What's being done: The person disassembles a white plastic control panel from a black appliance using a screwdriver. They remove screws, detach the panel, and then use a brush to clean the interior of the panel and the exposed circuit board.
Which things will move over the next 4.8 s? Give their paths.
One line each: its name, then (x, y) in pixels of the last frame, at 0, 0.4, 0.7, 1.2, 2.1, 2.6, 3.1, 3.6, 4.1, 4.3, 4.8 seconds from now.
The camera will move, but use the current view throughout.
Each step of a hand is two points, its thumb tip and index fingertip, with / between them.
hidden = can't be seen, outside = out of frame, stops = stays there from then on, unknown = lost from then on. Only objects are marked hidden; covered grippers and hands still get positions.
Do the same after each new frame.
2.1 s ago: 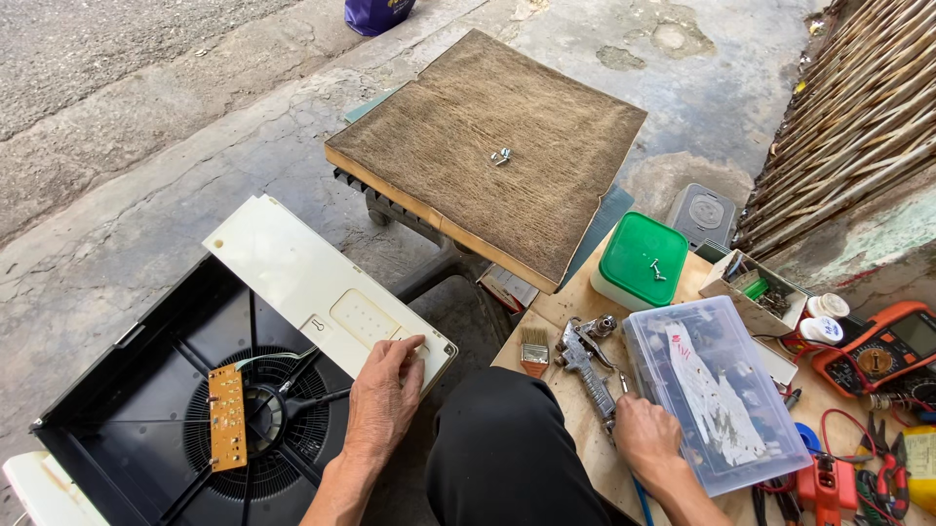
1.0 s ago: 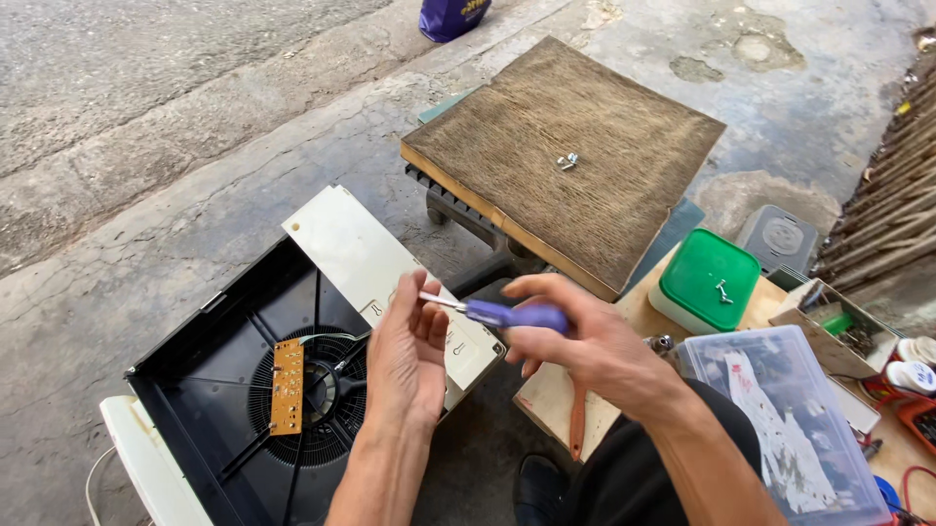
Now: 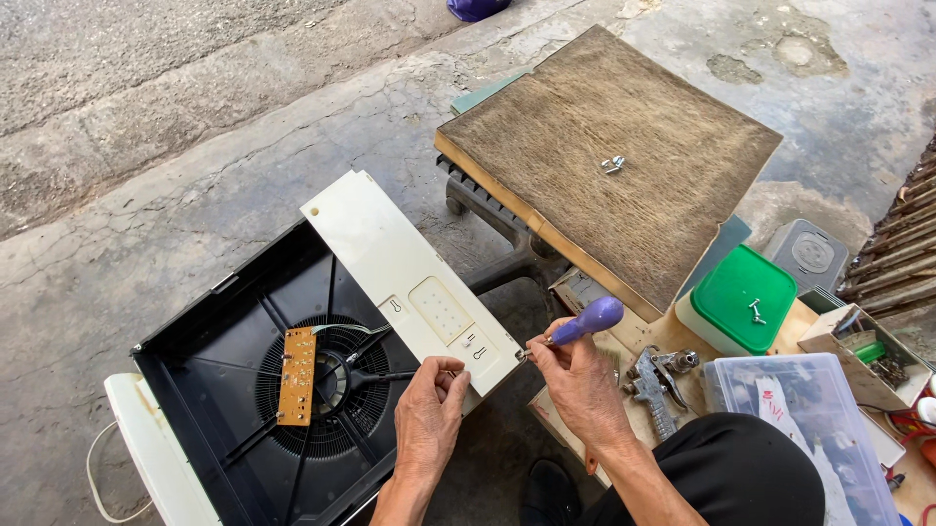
purple-handled screwdriver: (573, 329) (567, 330) (568, 332) (559, 336) (546, 343) (528, 357) (529, 341) hidden hidden hidden hidden
left hand: (464, 378)/(461, 372) (465, 378)/(463, 373) (465, 378)/(463, 373) (465, 378)/(464, 375) (464, 376)/(464, 374) (514, 351)/(495, 320) (541, 356)/(529, 296) (532, 364)/(496, 288) (519, 357)/(513, 369) (516, 353)/(516, 349) (504, 352)/(477, 368)
right hand: (534, 347)/(543, 339) (528, 349)/(540, 337) (534, 347)/(543, 339) (532, 355)/(532, 345) (526, 355)/(527, 345) (522, 358)/(531, 365) (571, 341)/(553, 294) (514, 346)/(507, 339) (547, 363)/(502, 376) (534, 368)/(491, 367) (481, 334)/(518, 331)

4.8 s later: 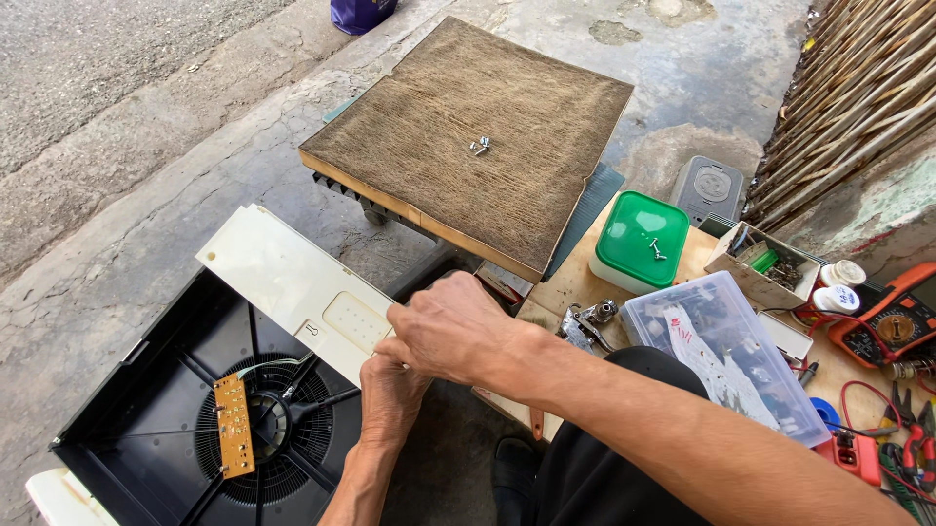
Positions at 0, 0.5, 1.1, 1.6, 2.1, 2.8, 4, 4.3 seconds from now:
left hand: (425, 346)/(400, 368) (395, 402)/(366, 402) (409, 419)/(382, 424) (410, 421)/(386, 414) (410, 427)/(389, 401) (386, 402)/(399, 395) (442, 355)/(419, 333) (441, 349)/(418, 359)
right hand: (376, 335)/(416, 323) (406, 354)/(415, 328) (406, 337)/(409, 332) (380, 355)/(412, 326) (419, 350)/(411, 344) (417, 339)/(422, 336) (408, 351)/(407, 333) (379, 340)/(425, 327)

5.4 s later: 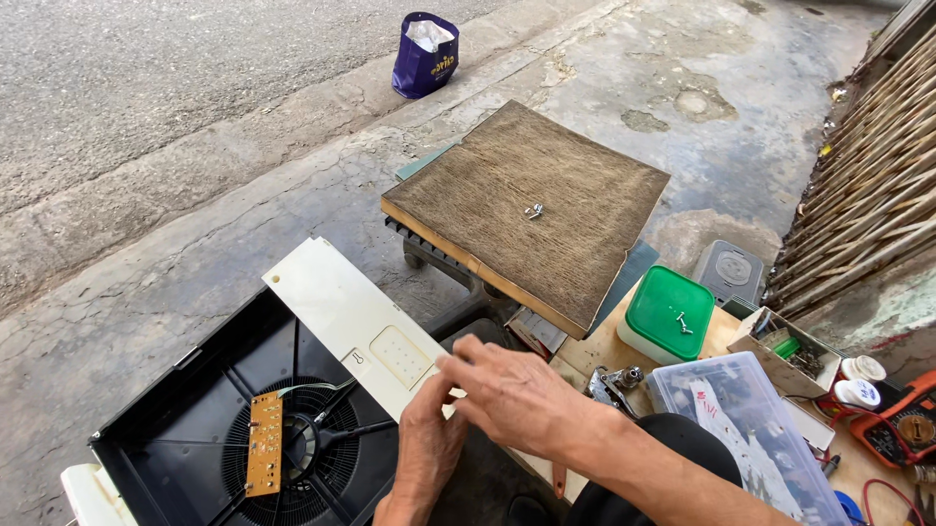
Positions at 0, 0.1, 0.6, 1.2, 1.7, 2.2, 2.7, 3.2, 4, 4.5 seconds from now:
purple-handled screwdriver: hidden hidden (463, 375) (468, 367) (469, 384) (466, 380) (465, 379) (432, 378) (320, 416) (282, 444)
small silver screw: (686, 330) (686, 330) (686, 330) (686, 330) (686, 330) (686, 330) (686, 330) (684, 335) (542, 379) (395, 425)
left hand: (466, 393)/(468, 392) (475, 393)/(471, 371) (462, 397)/(467, 383) (476, 396)/(476, 351) (473, 398)/(472, 389) (471, 393)/(473, 384) (487, 389)/(472, 385) (460, 380)/(443, 366) (313, 404)/(299, 400) (251, 435)/(256, 432)
right hand: (446, 404)/(460, 374) (469, 386)/(462, 387) (444, 386)/(476, 366) (443, 377)/(482, 358) (467, 396)/(478, 375) (451, 399)/(480, 374) (583, 383)/(579, 385) (689, 344)/(687, 339) (687, 357)/(691, 366) (409, 423)/(397, 424)

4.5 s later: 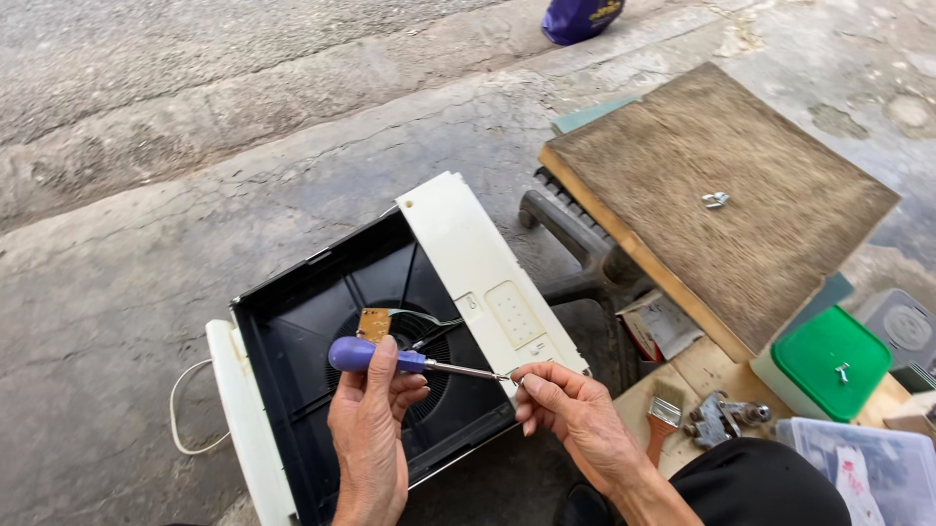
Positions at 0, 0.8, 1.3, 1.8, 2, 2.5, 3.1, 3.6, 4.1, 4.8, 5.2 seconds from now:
purple-handled screwdriver: (408, 361) (405, 367) (411, 372) (470, 347) (534, 353) (521, 373) (511, 398) (535, 400) (524, 404) (526, 391) (527, 384)
small silver screw: (510, 378) (495, 386) (494, 390) hidden hidden hidden hidden hidden hidden hidden hidden
left hand: (386, 344)/(386, 342) (385, 354)/(388, 352) (393, 355)/(391, 354) (490, 357)/(484, 333) (544, 368)/(539, 343) (534, 391)/(534, 367) (528, 414)/(526, 392) (525, 406)/(532, 395) (524, 413)/(545, 383) (539, 407)/(544, 383) (524, 409)/(556, 384)
right hand: (525, 381)/(510, 377) (509, 387)/(494, 380) (508, 390)/(494, 388) (508, 400)/(501, 377) (533, 385)/(522, 367) (531, 400)/(524, 387) (520, 406)/(514, 380) (529, 425)/(505, 380) (512, 424)/(496, 389) (528, 420)/(503, 386) (513, 406)/(535, 387)

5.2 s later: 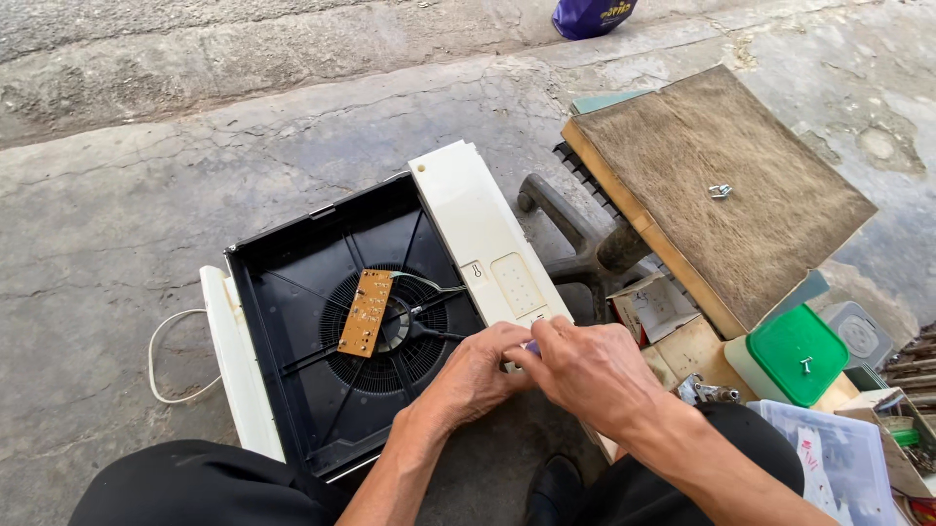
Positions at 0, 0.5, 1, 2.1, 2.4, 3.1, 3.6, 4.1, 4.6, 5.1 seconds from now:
purple-handled screwdriver: (531, 348) (525, 354) (526, 361) (520, 359) (522, 356) (527, 349) (522, 354) (518, 352) (577, 299) (765, 257)
left hand: (526, 370)/(560, 348) (525, 369)/(514, 361) (532, 373)/(552, 354) (527, 379)/(541, 356) (548, 381)/(549, 358) (520, 372)/(535, 344) (508, 405)/(476, 376) (482, 406)/(483, 395) (492, 391)/(481, 387) (695, 190)/(701, 174)
right hand: (515, 368)/(538, 352) (507, 370)/(539, 345) (517, 380)/(520, 350) (519, 378)/(524, 358) (519, 379)/(531, 345) (506, 366)/(542, 345) (515, 373)/(529, 350) (507, 369)/(531, 346) (559, 300)/(575, 285) (792, 185)/(784, 197)

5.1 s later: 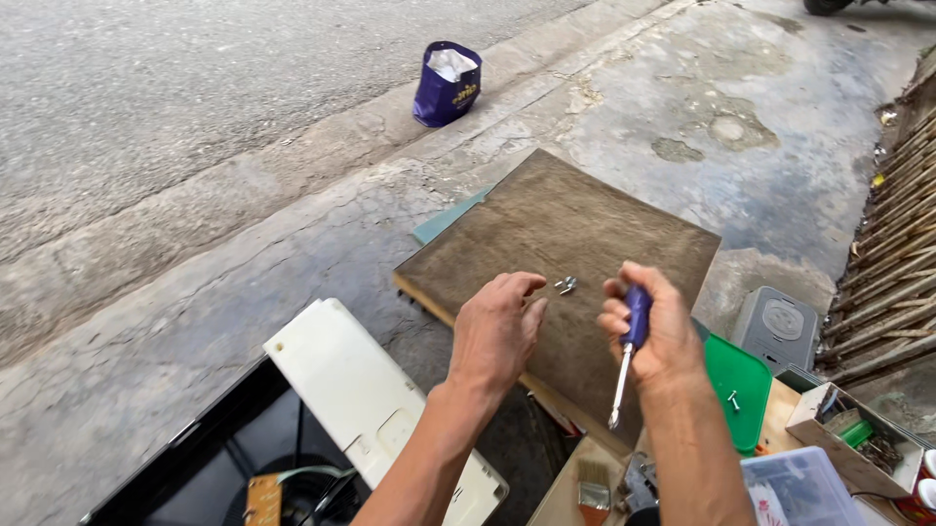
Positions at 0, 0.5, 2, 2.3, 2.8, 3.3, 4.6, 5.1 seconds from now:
purple-handled screwdriver: (632, 336) (643, 327) (834, 422) (842, 425) (861, 370) (446, 460) (348, 456) (312, 318)
small silver screw: (733, 399) (733, 399) hidden hidden (712, 384) hidden (264, 501) (265, 384)
left hand: (537, 300)/(537, 281) (569, 287)/(568, 277) (716, 410)/(719, 413) (727, 411)/(721, 400) (721, 386)/(715, 381) (317, 483)/(338, 465) (229, 504)/(280, 491) (259, 382)/(303, 393)
right hand: (625, 260)/(625, 272) (645, 252)/(641, 259) (832, 342)/(829, 356) (843, 343)/(841, 356) (871, 289)/(826, 289) (428, 368)/(449, 363) outside/(264, 514) (264, 382)/(279, 378)

